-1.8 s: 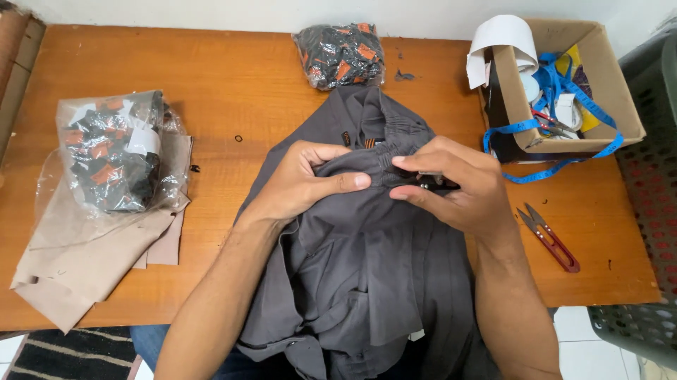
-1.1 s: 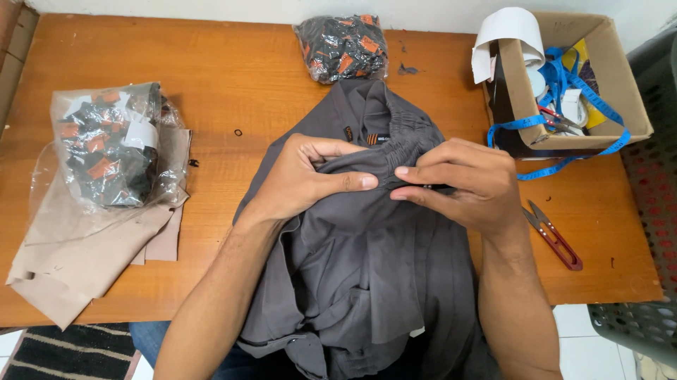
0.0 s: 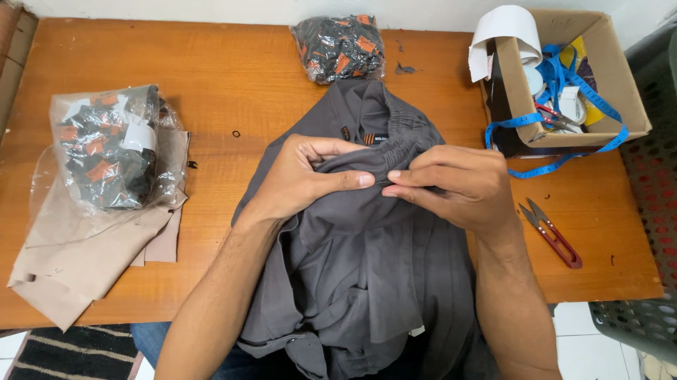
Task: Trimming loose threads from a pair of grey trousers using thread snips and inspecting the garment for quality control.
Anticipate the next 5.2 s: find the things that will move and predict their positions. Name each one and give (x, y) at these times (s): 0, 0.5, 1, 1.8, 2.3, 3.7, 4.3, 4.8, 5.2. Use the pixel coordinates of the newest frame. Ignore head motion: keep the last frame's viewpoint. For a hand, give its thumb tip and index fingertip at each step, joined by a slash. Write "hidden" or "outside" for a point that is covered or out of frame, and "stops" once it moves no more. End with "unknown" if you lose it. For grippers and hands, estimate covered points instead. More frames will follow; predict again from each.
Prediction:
grey trousers: (354, 237) (358, 235) (367, 237) (363, 260) (390, 230) (356, 233) (359, 231) (366, 232) (364, 235)
black thread snips: (428, 188) (499, 107) (459, 156) (545, 139) (664, 119) (559, 110) (556, 107) (571, 115) (568, 117)
left hand: (374, 181)/(376, 150) (368, 169)/(377, 155) (362, 185)/(381, 166) (178, 309)/(197, 325) (260, 74)/(275, 87) (277, 147)/(280, 146) (249, 132)/(255, 140) (244, 139)/(239, 151) (239, 139)/(237, 150)
right hand: (386, 179)/(391, 178) (483, 97)/(502, 73) (418, 166)/(424, 157) (511, 142)/(515, 147) (624, 117)/(621, 121) (506, 92)/(549, 118) (504, 90)/(540, 121) (513, 100)/(547, 127) (509, 103)/(549, 128)

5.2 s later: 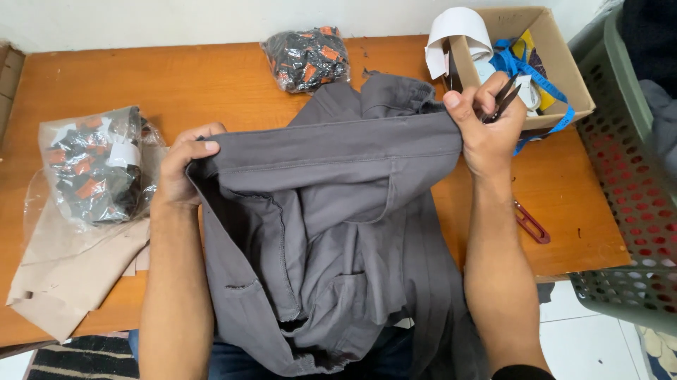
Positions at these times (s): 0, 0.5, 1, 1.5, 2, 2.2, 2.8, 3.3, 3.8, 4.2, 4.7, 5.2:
black thread snips: (502, 100) (493, 103) (477, 127) (466, 138) (467, 135) (466, 133) (442, 140) (424, 138) (440, 161) (425, 163) stops
left hand: (212, 146)/(212, 156) (224, 148)/(249, 125) (386, 156)/(387, 138) (387, 167)/(391, 148) (384, 172)/(387, 148) (384, 166)/(386, 143) (371, 161)/(377, 149) (373, 156)/(382, 147) (383, 166)/(386, 161) (380, 163)/(388, 155) stops
right hand: (451, 92)/(489, 112) (445, 93)/(483, 115) (414, 140)/(468, 136) (405, 157)/(458, 149) (404, 157)/(455, 147) (403, 153)/(457, 144) (390, 139)/(435, 144) (424, 137)/(423, 116) (401, 177)/(407, 144) (395, 170)/(399, 151) (392, 166)/(394, 149) (389, 167)/(393, 150)

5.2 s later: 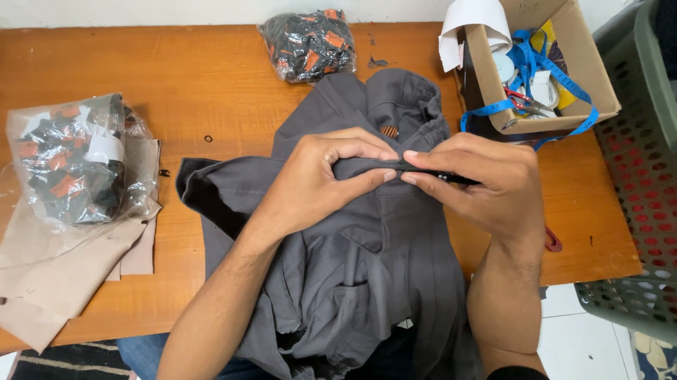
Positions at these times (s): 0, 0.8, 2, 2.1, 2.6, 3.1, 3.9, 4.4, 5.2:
black thread snips: (439, 173) (443, 171) (455, 164) (454, 165) (453, 170) (453, 168) (463, 170) (463, 166) (432, 163)
left hand: (393, 174)/(402, 161) (391, 170)/(398, 159) (397, 180)/(397, 172) (394, 182)/(396, 171) (381, 155)/(391, 170) (395, 186)/(400, 170) (398, 191)/(404, 164) (393, 185)/(396, 167) (389, 174)/(396, 163)
right hand: (402, 178)/(408, 160) (407, 175)/(411, 150) (408, 170)/(427, 179) (408, 171)/(427, 181) (403, 175)/(413, 182) (406, 173)/(416, 180) (407, 175)/(422, 178) (408, 167)/(423, 174) (403, 176)/(404, 131)

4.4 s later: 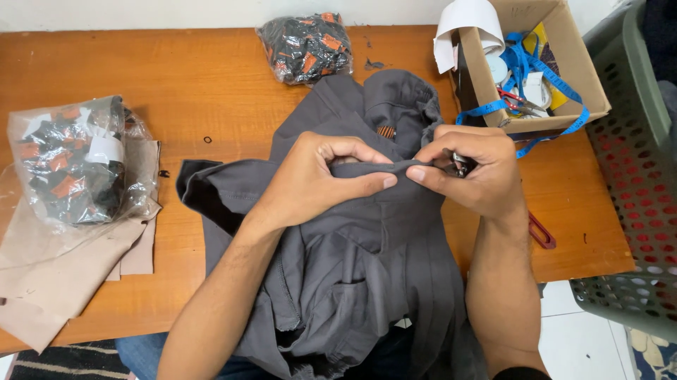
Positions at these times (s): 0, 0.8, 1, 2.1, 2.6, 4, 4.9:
black thread snips: (457, 163) (427, 160) (446, 156) (439, 167) (440, 167) (480, 131) (425, 162)
left hand: (390, 181)/(392, 164) (385, 171)/(392, 160) (384, 170)/(391, 162) (388, 171)/(396, 165) (387, 171)/(395, 165) (306, 175)/(309, 171) (352, 184)/(345, 185)
right hand: (404, 165)/(418, 171) (399, 173)/(400, 130) (428, 165)/(432, 130) (412, 172)/(418, 160) (412, 171)/(418, 161) (446, 140)/(452, 138) (371, 180)/(416, 169)

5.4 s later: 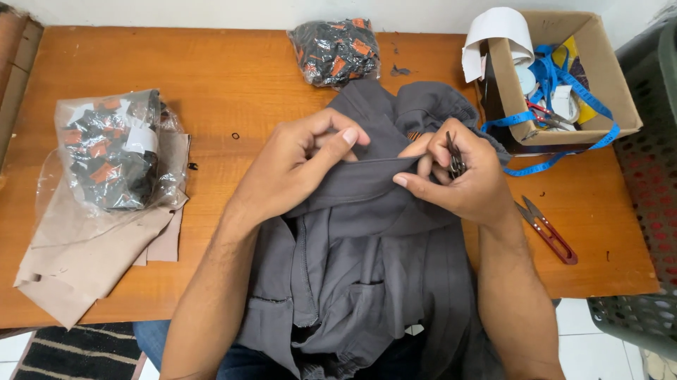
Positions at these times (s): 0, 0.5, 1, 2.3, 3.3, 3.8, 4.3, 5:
grey trousers: (362, 234) (362, 235) (357, 248) (384, 246) (374, 235) (361, 240) (356, 243) (352, 241)
black thread snips: (455, 158) (486, 132) (532, 118) (438, 148) (485, 123) (448, 237) (457, 173) (463, 127)
left hand: (351, 135)/(363, 146) (295, 196)/(301, 178) (273, 179)/(296, 186) (372, 222)/(342, 201) (341, 197)/(342, 149) (243, 211)/(248, 214) (249, 143)/(242, 174) (169, 118)/(197, 90)
right hand: (400, 176)/(447, 167) (431, 150)/(473, 142) (465, 133)/(510, 126) (393, 181)/(426, 156) (431, 136)/(454, 124) (437, 192)/(442, 207) (394, 164)/(444, 172) (452, 135)/(463, 136)

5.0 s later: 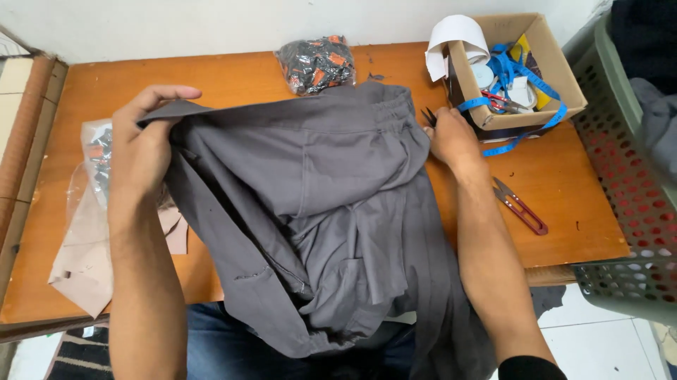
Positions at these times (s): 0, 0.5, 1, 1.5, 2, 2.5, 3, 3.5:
grey trousers: (333, 216) (326, 230) (294, 236) (385, 246) (388, 218) (383, 235) (366, 249) (364, 248)
black thread snips: (432, 119) (437, 152) (437, 152) (437, 152) (437, 152) (437, 152) (437, 152) hidden
left hand: (176, 120)/(197, 97) (228, 112)/(257, 62) (175, 67)/(204, 34) (212, 155)/(140, 179) (202, 112)/(214, 111) (229, 194)/(263, 136) (274, 211)/(274, 200) (263, 206)/(262, 190)
right hand: (425, 127)/(436, 128) (408, 182)/(405, 188) (346, 257)/(352, 235) (522, 217)/(502, 211) (460, 116)/(441, 132) (447, 147)/(423, 138) (323, 211)/(309, 165) (350, 188)/(353, 162)

